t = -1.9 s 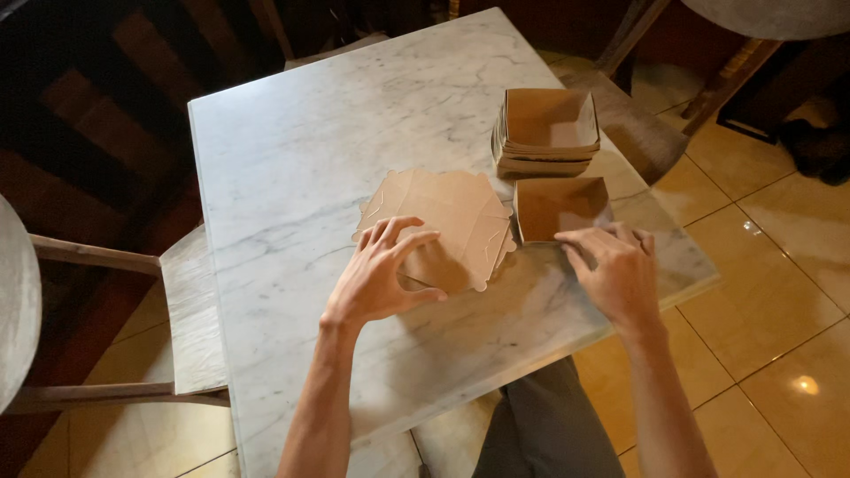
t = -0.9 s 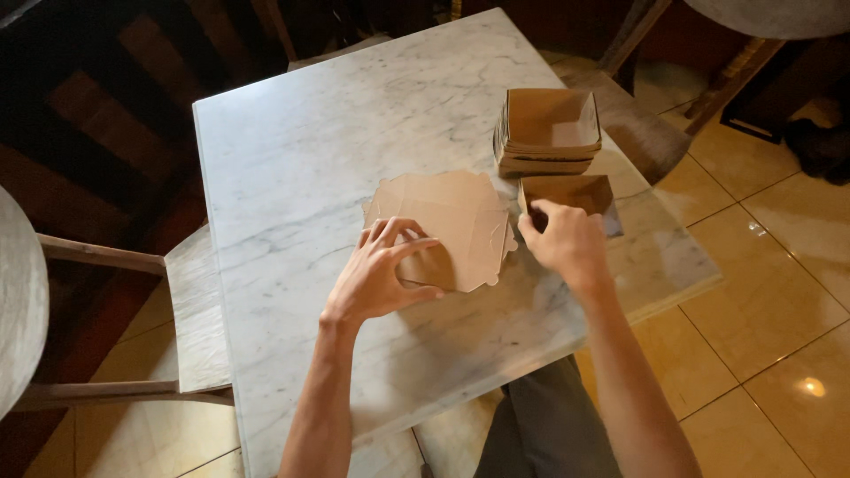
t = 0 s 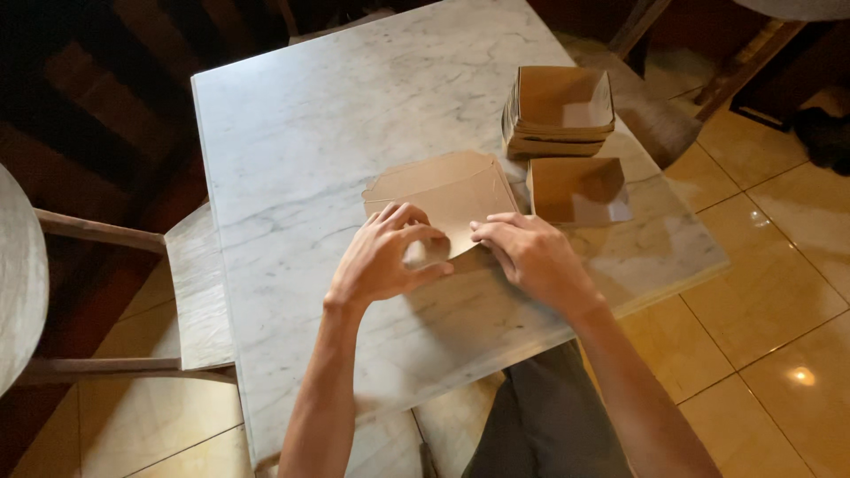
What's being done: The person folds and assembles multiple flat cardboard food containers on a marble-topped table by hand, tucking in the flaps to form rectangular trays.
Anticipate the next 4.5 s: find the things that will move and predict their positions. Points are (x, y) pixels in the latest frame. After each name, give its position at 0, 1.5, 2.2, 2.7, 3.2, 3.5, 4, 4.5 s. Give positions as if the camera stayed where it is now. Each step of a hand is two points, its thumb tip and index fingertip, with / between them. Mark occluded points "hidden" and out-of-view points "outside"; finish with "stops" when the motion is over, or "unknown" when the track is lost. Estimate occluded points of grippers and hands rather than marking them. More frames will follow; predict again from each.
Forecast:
brown cardboard tray blank with logo: (438, 207) (442, 205) (444, 210) (441, 205) (455, 212) (462, 213) (457, 199) (455, 201)
left hand: (445, 275)/(440, 241) (422, 243)/(425, 223) (423, 243)/(430, 220) (410, 247)/(417, 214) (427, 248)/(436, 237) (406, 245)/(414, 247) (431, 243)/(423, 245) (446, 242)/(434, 207)
right hand: (485, 242)/(482, 241) (433, 239)/(450, 212) (476, 238)/(471, 204) (498, 246)/(496, 215) (455, 267)/(460, 263) (463, 294)/(457, 249) (459, 228)/(455, 227) (462, 231)/(462, 202)

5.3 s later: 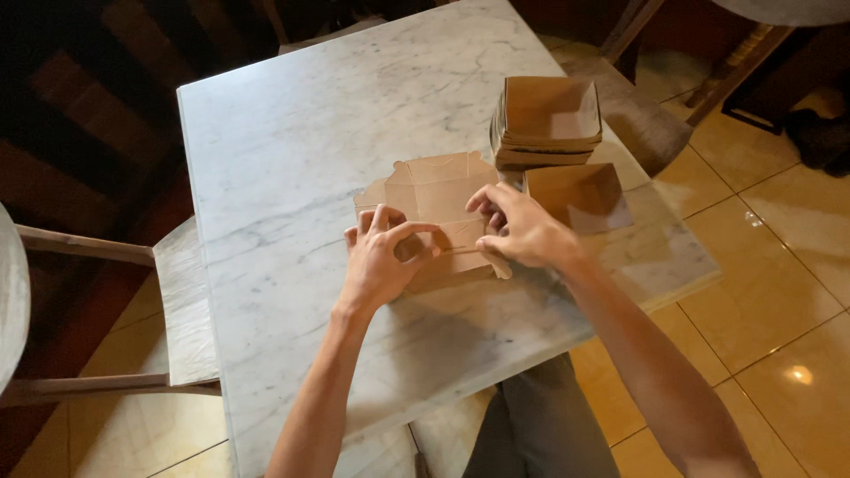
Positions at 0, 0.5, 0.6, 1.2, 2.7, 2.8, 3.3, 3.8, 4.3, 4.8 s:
brown cardboard tray blank with logo: (445, 214) (445, 212) (446, 213) (449, 224) (448, 224) (447, 222) (437, 215) (420, 217) stops
left hand: (429, 254)/(439, 233) (434, 304)/(416, 237) (429, 304)/(409, 247) (405, 256)/(397, 252) (400, 275)/(416, 235) (400, 280)/(420, 238) (439, 276)/(441, 253) (442, 274)/(441, 265) (448, 273)/(451, 262) (444, 273)/(450, 265)
right hand: (479, 250)/(473, 213) (480, 249)/(470, 216) (478, 260)/(471, 233) (452, 278)/(453, 265) (461, 300)/(460, 258) (485, 315)/(470, 260) (453, 296)/(443, 264) (473, 250)/(473, 249) (469, 222)/(470, 220) (473, 242)/(479, 217)

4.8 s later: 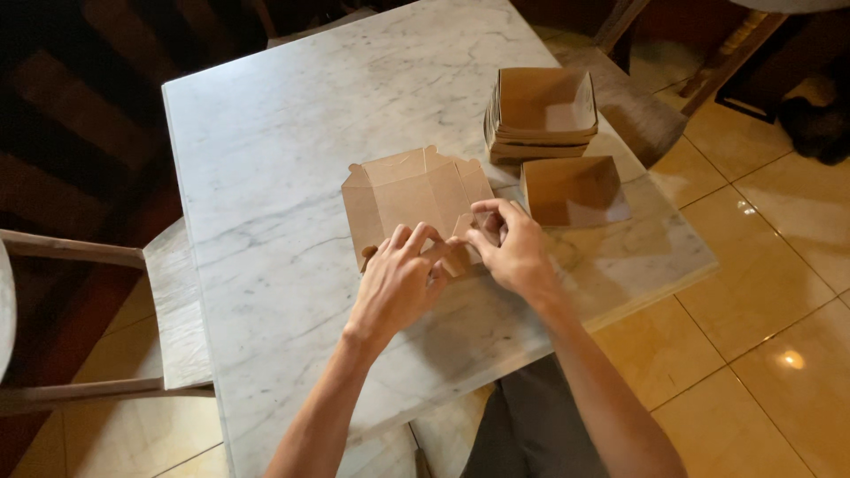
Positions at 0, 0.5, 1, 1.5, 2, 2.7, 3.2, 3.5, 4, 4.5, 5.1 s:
brown cardboard tray blank with logo: (412, 212) (413, 215) (417, 216) (427, 215) (437, 219) (428, 211) stops
left hand: (440, 271)/(446, 262) (443, 274)/(449, 258) (449, 287)/(443, 268) (416, 291)/(404, 279) (407, 284)/(386, 267) (397, 240)/(383, 245) (403, 239)/(400, 233) (399, 248)/(400, 236) (405, 249)/(400, 235) (405, 249)/(401, 235) (390, 275)/(386, 212)
right hand: (469, 238)/(474, 213) (474, 242)/(478, 218) (452, 278)/(448, 277) (458, 289)/(441, 253) (451, 262)/(447, 263) (441, 232)/(436, 223) (434, 236)/(435, 230) (418, 249)/(430, 232) (457, 243)/(462, 226) (472, 246)/(471, 216) (473, 259)/(465, 205)

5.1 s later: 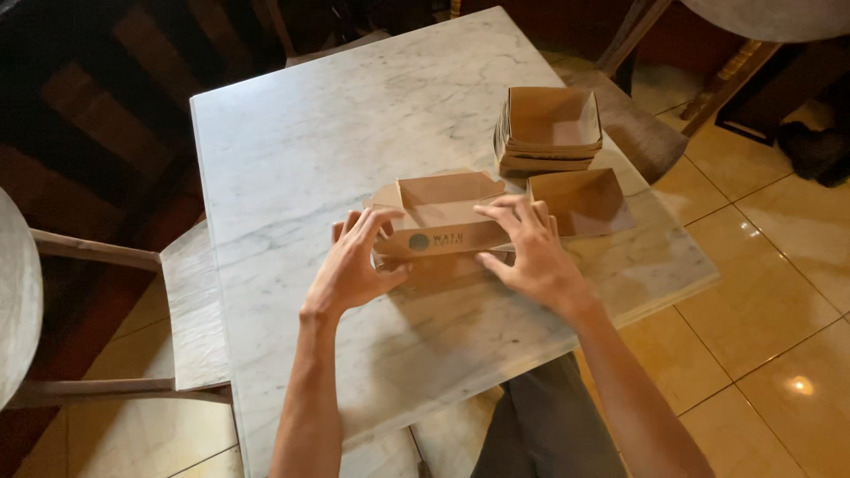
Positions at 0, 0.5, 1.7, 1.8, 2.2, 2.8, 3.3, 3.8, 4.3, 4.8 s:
left hand: (403, 277)/(402, 217) (436, 264)/(438, 265) (439, 261)/(425, 243) (439, 258)/(424, 239) (436, 260)/(435, 251) (434, 264)/(435, 251) (434, 292)/(436, 247) (412, 276)/(403, 266) (404, 252)/(397, 253) (402, 256)/(394, 219)
right hand: (483, 264)/(476, 212) (463, 297)/(463, 254) (486, 209)/(467, 231) (468, 254)/(460, 234) (458, 257)/(451, 233) (467, 262)/(458, 236) (482, 254)/(469, 226) (468, 260)/(473, 281) (422, 255)/(419, 249) (417, 257)/(416, 245)

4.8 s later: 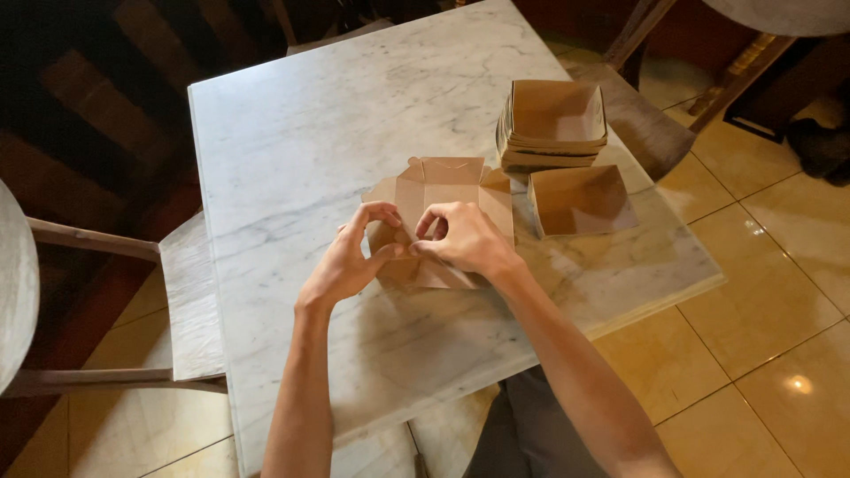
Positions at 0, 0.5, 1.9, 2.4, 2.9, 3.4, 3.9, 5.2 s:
brown cardboard tray blank with logo: (452, 219) (452, 219) (431, 214) stops
left hand: (402, 252)/(394, 215) (401, 260)/(402, 232) (462, 277)/(460, 263) (462, 276)/(464, 269) (465, 279)/(469, 266) (447, 272)/(452, 259) (446, 239)/(449, 235) (451, 247)/(452, 245)
right hand: (417, 254)/(417, 241) (418, 257)/(418, 239) (491, 257)/(489, 252) (489, 240)/(492, 224) (498, 251)/(497, 224) (500, 252)/(498, 241) (475, 246)/(474, 240) (460, 249)/(477, 236)

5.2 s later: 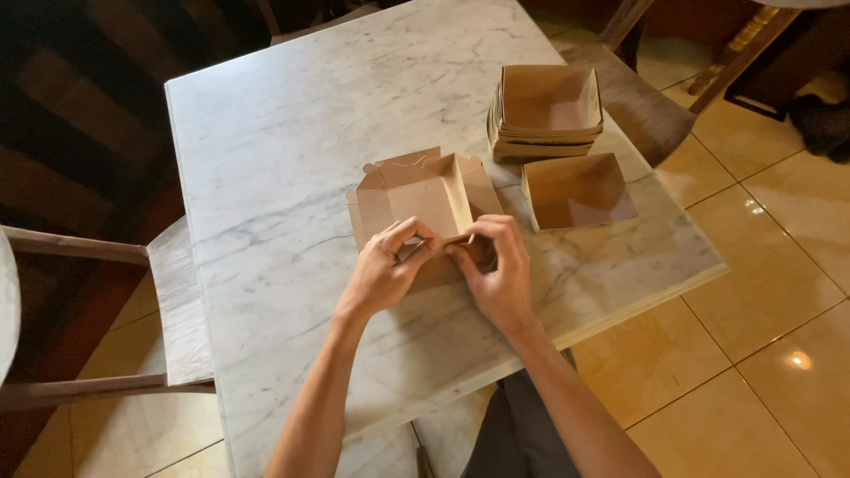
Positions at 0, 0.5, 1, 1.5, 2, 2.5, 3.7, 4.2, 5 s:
brown cardboard tray blank with logo: (418, 207) (419, 208) (419, 209) (423, 205) (433, 202) (430, 197) stops
left hand: (438, 246)/(439, 244) (441, 258)/(445, 240) (440, 255)/(450, 248) (442, 266)/(447, 233) (394, 274)/(388, 227) (408, 253)/(413, 243) (417, 238)/(415, 236) (414, 233)/(413, 236) (419, 246)/(423, 222)
right hand: (447, 247)/(464, 233) (452, 251)/(474, 231) (459, 249)/(474, 238) (453, 250)/(460, 243) (450, 255)/(448, 236) (434, 228)/(432, 226) (431, 226)/(425, 223) (433, 226)/(426, 228) (437, 243)/(429, 235)

